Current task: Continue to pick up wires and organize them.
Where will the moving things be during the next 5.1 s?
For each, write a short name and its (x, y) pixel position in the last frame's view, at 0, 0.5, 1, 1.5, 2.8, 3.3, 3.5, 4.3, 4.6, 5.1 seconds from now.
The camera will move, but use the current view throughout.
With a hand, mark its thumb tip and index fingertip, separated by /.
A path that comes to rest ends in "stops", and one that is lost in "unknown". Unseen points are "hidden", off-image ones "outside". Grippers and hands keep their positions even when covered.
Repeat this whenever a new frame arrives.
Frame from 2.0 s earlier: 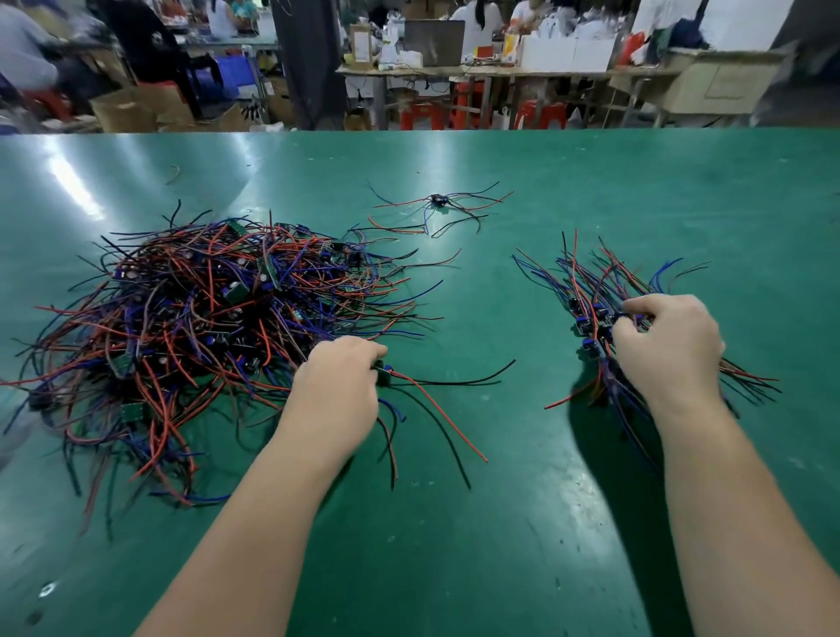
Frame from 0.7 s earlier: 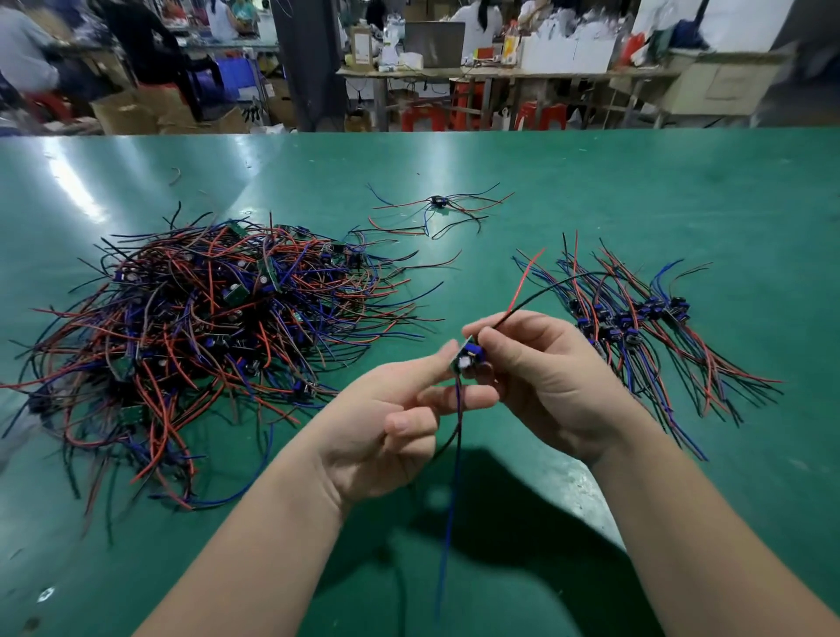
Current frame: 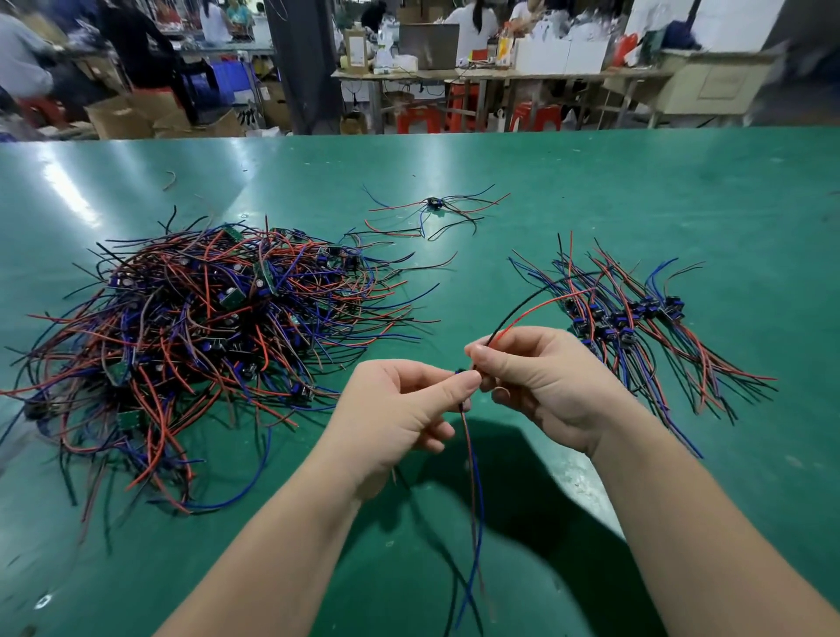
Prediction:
small circuit board with colored wires: (466, 377) (476, 404) (491, 421) (464, 345) (506, 419) (442, 364) (453, 357) (638, 333) hidden hidden
small circuit board with colored wires: (378, 417) (378, 417) (378, 417) (378, 417) (378, 417) (378, 417) (378, 417) (378, 417) (391, 414) (423, 375)
left hand: (483, 378)/(475, 394) (496, 411)/(478, 423) (513, 435)/(495, 439) (470, 349)/(454, 352) (518, 435)/(500, 430) (464, 365)/(450, 365) (444, 352)/(457, 362) (353, 384)/(374, 355) (395, 405)/(395, 399) (435, 373)/(434, 368)
right hand: (471, 357)/(472, 362) (567, 302)/(557, 303) (578, 287)/(572, 295) (471, 358)/(459, 331) (558, 297)/(551, 303) (577, 284)/(575, 308) (435, 369)/(449, 355) (653, 344)/(640, 328) (562, 324)/(544, 316) (465, 393)/(447, 380)

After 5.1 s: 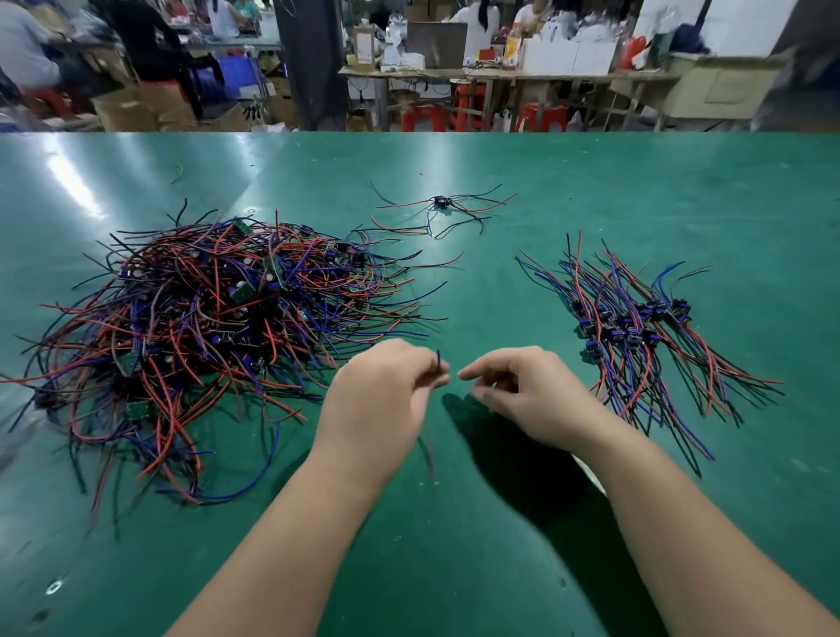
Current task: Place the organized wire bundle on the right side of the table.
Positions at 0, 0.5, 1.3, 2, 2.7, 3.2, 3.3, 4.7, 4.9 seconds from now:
small circuit board with colored wires: (434, 372) (483, 353) (501, 335) (447, 228) stops
small circuit board with colored wires: hidden hidden hidden hidden (282, 371) (400, 322) (435, 346) (459, 365) (456, 362)
left hand: (444, 370)/(443, 365) (453, 346)/(450, 309) (487, 372)/(492, 382) (421, 356)/(429, 342) (285, 330)/(278, 377) (447, 333)/(444, 362) (501, 384)/(495, 400) (472, 370)/(466, 372) (465, 364)/(460, 368)
right hand: (472, 391)/(455, 378) (495, 339)/(487, 323) (521, 318)/(507, 317) (481, 225)/(485, 198) (468, 369)/(455, 361) (441, 388)/(434, 329) (441, 398)/(420, 331) (466, 350)/(465, 334) (466, 342)/(466, 335)

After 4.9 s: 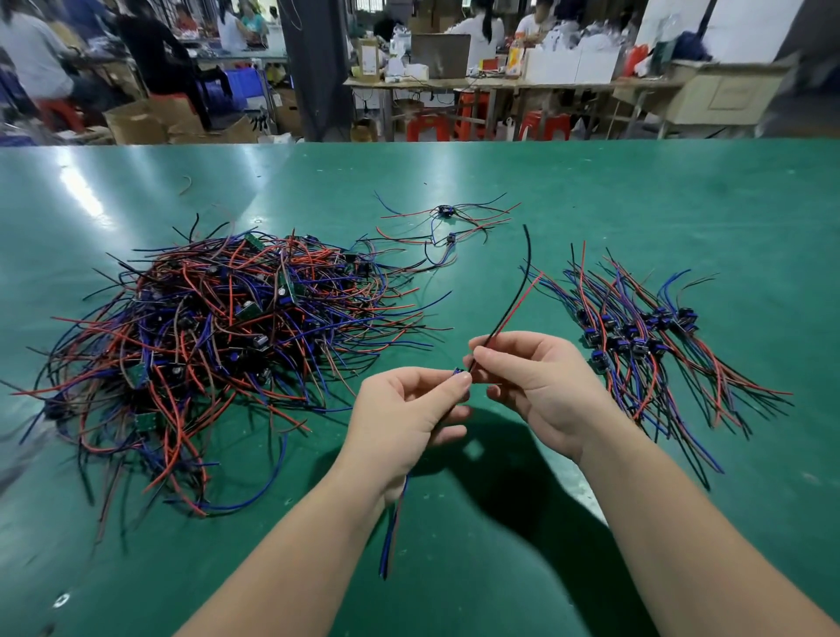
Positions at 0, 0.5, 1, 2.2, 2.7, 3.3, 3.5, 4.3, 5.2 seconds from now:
small circuit board with colored wires: (461, 374) (482, 428) (438, 343) (496, 404) (491, 409) (639, 300) (680, 323) hidden hidden
left hand: (470, 377)/(465, 381) (489, 434)/(480, 442) (438, 343)/(439, 339) (508, 421)/(496, 432) (506, 417)/(492, 430) (444, 384)/(459, 365) (414, 370)/(433, 356) (361, 388)/(342, 365) (470, 407)/(492, 308)
right hand: (471, 354)/(471, 348) (592, 314)/(600, 309) (480, 390)/(482, 372) (512, 330)/(512, 337) (594, 299)/(611, 300) (634, 286)/(641, 277) (677, 325)/(674, 309) (621, 316)/(612, 306) (446, 392)/(433, 378)

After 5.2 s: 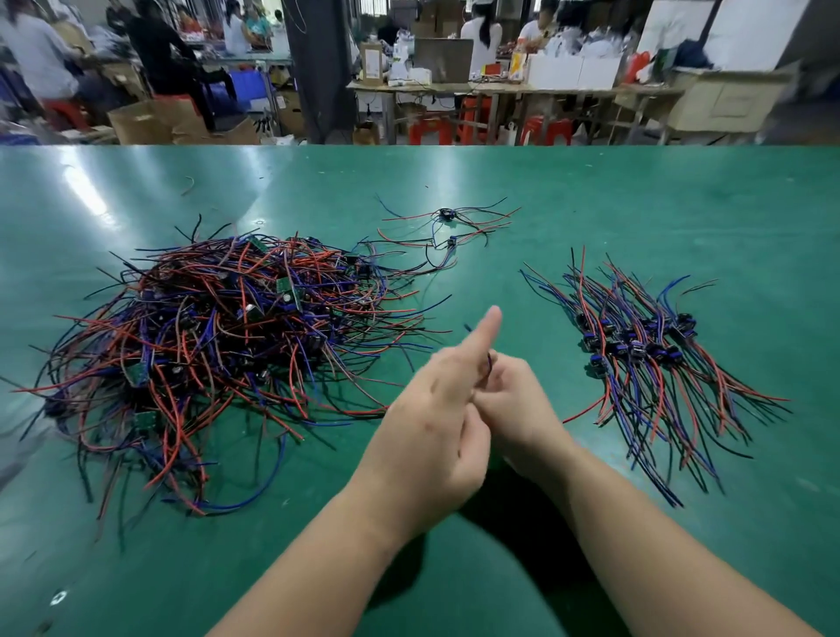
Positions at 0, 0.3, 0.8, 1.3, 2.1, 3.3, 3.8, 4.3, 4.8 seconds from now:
small circuit board with colored wires: (486, 368) (473, 374) (489, 358) (468, 359) (475, 386) (501, 421) (508, 443) (498, 453) (510, 432)
left hand: (468, 409)/(492, 310) (452, 376)/(435, 330) (473, 371)/(452, 345) (478, 373)/(469, 316) (488, 399)/(457, 323) (512, 436)/(514, 432) (519, 456)/(519, 452) (511, 462)/(512, 438) (518, 430)/(510, 415)
right hand: (444, 394)/(431, 379) (493, 337)/(481, 324) (515, 318)/(502, 301) (504, 325)/(491, 331) (469, 372)/(466, 363) (510, 392)/(508, 382) (556, 337)/(560, 336) (562, 317)/(565, 326) (568, 305)/(544, 324)

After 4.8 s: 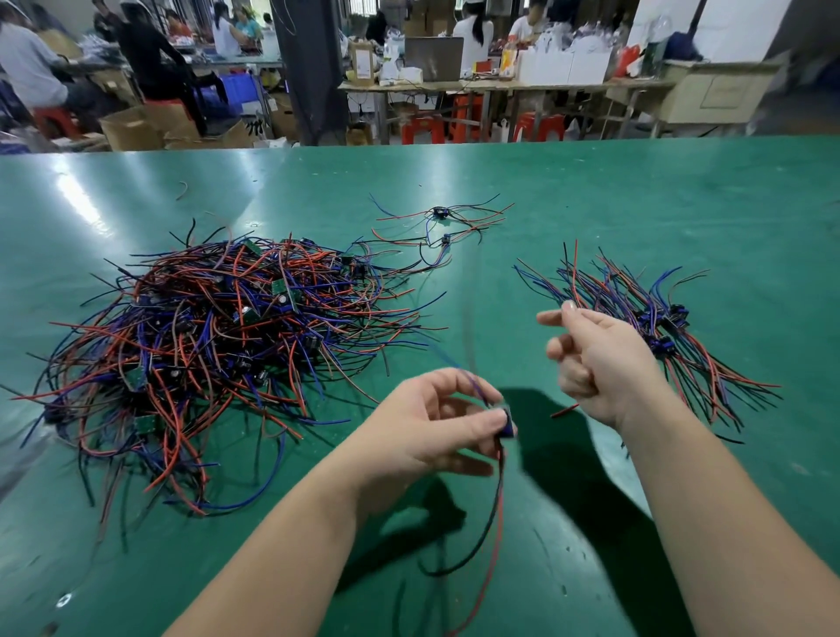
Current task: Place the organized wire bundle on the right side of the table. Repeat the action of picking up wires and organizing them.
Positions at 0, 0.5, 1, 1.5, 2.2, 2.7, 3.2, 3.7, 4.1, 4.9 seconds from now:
small circuit board with colored wires: (504, 424) (447, 349) (499, 374) (486, 413) (460, 376) (478, 399) (440, 371) (453, 344) (627, 298) (609, 362)
left hand: (512, 422)/(503, 407) (453, 350)/(425, 357) (473, 374)/(461, 360) (484, 409)/(488, 410) (461, 366)/(476, 371) (476, 398)/(489, 398) (444, 368)/(446, 365) (447, 347)/(458, 341) (430, 347)/(454, 341) (362, 349)/(340, 300)
right hand: (560, 299)/(537, 318) (449, 381)/(442, 354) (484, 340)/(486, 328) (537, 308)/(525, 313) (562, 291)/(565, 291) (577, 290)/(578, 298) (521, 332)/(552, 311) (450, 360)/(458, 356) (624, 307)/(630, 299) (609, 381)/(606, 357)

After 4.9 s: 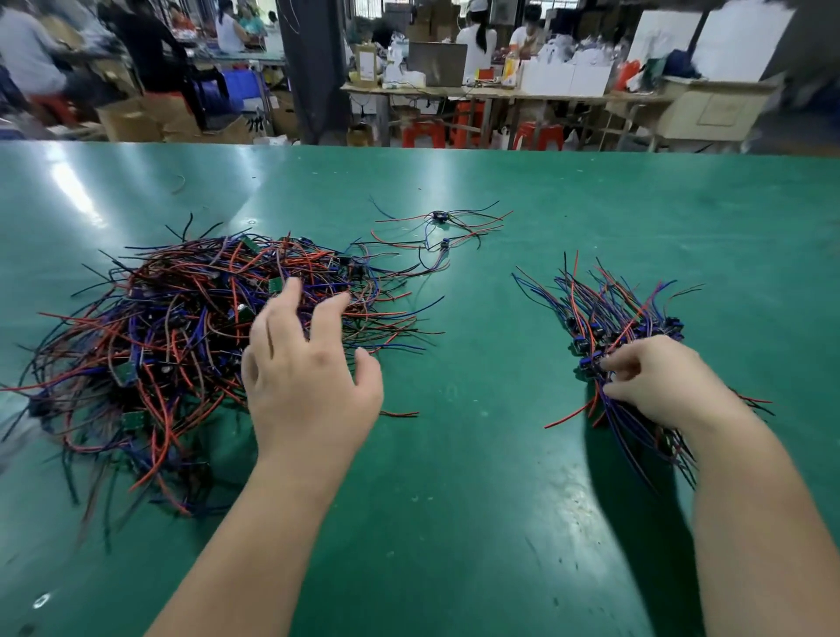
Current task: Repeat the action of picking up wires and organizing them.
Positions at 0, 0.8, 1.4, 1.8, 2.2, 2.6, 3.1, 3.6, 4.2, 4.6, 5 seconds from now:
small circuit board with colored wires: hidden (422, 344) (488, 306) (461, 352) (443, 355) (463, 379) (481, 386) (471, 395) (445, 399) (450, 417) (459, 389)
left hand: (357, 351)/(337, 301) (500, 404)/(519, 368) (464, 403)/(483, 396) (459, 352)/(465, 342) (436, 345)/(435, 338) (471, 378)/(473, 373) (486, 404)/(490, 380) (486, 400)/(481, 402) (461, 377)/(459, 378) (470, 390)/(460, 407) (461, 390)/(456, 411)
right hand: (603, 391)/(601, 367) (444, 389)/(423, 348) (534, 301)/(513, 309) (483, 327)/(473, 341) (469, 342)/(470, 340) (457, 348)/(486, 341) (481, 350)/(481, 324) (474, 364)/(495, 357) (516, 345)/(507, 338) (475, 386)/(464, 378) (462, 374)/(462, 359)

